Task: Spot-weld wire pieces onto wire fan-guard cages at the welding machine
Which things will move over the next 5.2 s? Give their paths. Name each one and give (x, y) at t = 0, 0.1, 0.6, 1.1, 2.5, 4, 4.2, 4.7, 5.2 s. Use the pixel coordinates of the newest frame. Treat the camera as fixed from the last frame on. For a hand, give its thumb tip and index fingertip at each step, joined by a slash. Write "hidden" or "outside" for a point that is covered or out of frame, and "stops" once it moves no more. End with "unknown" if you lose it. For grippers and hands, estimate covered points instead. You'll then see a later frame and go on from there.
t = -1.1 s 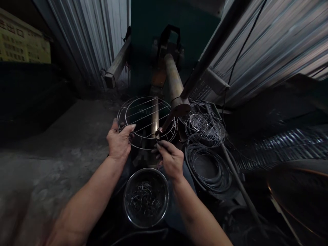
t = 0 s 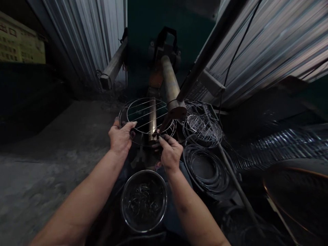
short wire piece: hidden hidden hidden hidden (161, 148) (156, 140) (155, 140) (156, 141) hidden
right hand: (160, 137)/(159, 138) (160, 137)/(159, 138) (160, 142)/(158, 141) (141, 190)/(139, 187) (163, 149)/(163, 146) (158, 141)/(158, 141) (158, 143)/(157, 142) (160, 146)/(160, 142) (145, 189)/(143, 188)

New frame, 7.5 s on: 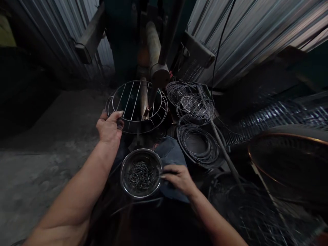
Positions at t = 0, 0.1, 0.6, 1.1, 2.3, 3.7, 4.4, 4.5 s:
short wire piece: (160, 175) (154, 174) (174, 154) (146, 123) (145, 119) (146, 116) hidden hidden
left hand: (123, 113)/(112, 114) (123, 113)/(112, 114) (122, 112)/(114, 113) (123, 108)/(114, 107) (123, 105)/(113, 104) (125, 102)/(114, 103) (119, 94)/(110, 90) (121, 95)/(113, 91)
right hand: (162, 175)/(162, 174) (158, 173)/(158, 171) (172, 152)/(176, 155) (147, 126)/(146, 125) (146, 120)/(145, 121) (147, 115)/(148, 116) (161, 121)/(161, 120) (164, 125)/(165, 123)

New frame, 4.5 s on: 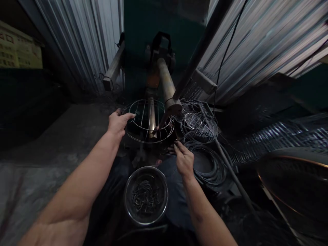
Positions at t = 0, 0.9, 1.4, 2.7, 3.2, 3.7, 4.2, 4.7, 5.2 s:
round wire fan-guard cage: (149, 120) (146, 121) (147, 120) (150, 120) (150, 121) (148, 121) (146, 120) (145, 123) (144, 126)
left hand: (135, 114)/(127, 110) (134, 122)/(126, 117) (136, 121)/(126, 117) (136, 117)/(129, 115) (135, 118)/(126, 115) (131, 119)/(122, 115) (131, 118)/(123, 116) unknown
right hand: (174, 144)/(174, 141) (157, 139)/(156, 139) (159, 138)/(157, 137) (158, 137)/(157, 136) (165, 139)/(167, 134) (161, 139)/(157, 138) (160, 139)/(157, 137) (166, 151)/(172, 141) (145, 192)/(142, 190)

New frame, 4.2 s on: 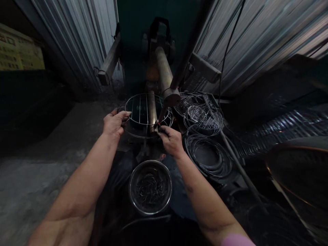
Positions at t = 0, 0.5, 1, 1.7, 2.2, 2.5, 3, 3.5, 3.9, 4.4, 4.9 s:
round wire fan-guard cage: (146, 115) (145, 118) (144, 120) (146, 122) (145, 117) (144, 114) (144, 113) (145, 113) (145, 114) (147, 115) (149, 114)
short wire piece: hidden hidden hidden (165, 146) (159, 133) (158, 129) (157, 127) (157, 125) (158, 130) (157, 130) hidden
right hand: (160, 133)/(157, 131) (167, 145)/(173, 135) (148, 185)/(145, 183) (167, 150)/(163, 146) (161, 134)/(158, 133) (160, 130)/(158, 130) (159, 126)/(159, 127) (159, 124)/(158, 124) (160, 131)/(160, 130) (159, 130)/(159, 130) (163, 137)/(163, 132)

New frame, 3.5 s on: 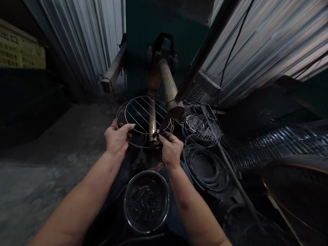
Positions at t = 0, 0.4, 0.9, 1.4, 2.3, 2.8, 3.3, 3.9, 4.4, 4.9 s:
short wire piece: hidden hidden hidden hidden (153, 186) (165, 143) (162, 140) (158, 137) (158, 140) (158, 142)
right hand: (159, 134)/(159, 134) (160, 141)/(160, 139) (159, 140)/(158, 139) (163, 147)/(163, 142) (153, 185)/(153, 184) (167, 146)/(165, 144) unknown

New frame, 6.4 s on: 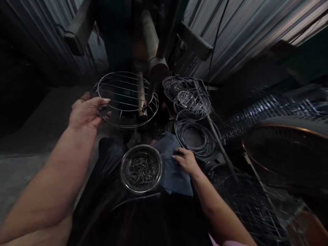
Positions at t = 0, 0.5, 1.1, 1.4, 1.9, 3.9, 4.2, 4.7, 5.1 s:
round wire fan-guard cage: (127, 99) (130, 101) (129, 96) (130, 96) (131, 94) hidden (140, 95) (134, 94) (133, 93)
short wire piece: (174, 155) (160, 150) (144, 118) (146, 114) (146, 109) hidden hidden hidden hidden
short wire piece: hidden hidden hidden hidden hidden hidden (157, 117) (144, 113) (145, 114)
left hand: (108, 101)/(93, 95) (113, 106)/(101, 104) (117, 104)/(104, 98) (118, 103)/(105, 96) (119, 98)/(108, 95) unknown
right hand: (174, 155)/(174, 154) (161, 154)/(157, 154) (145, 118)/(144, 117) (148, 115)/(147, 115) (147, 109)/(147, 111) (148, 148)/(150, 145) (157, 120)/(153, 118) (146, 113)/(144, 113) (146, 114)/(145, 114)

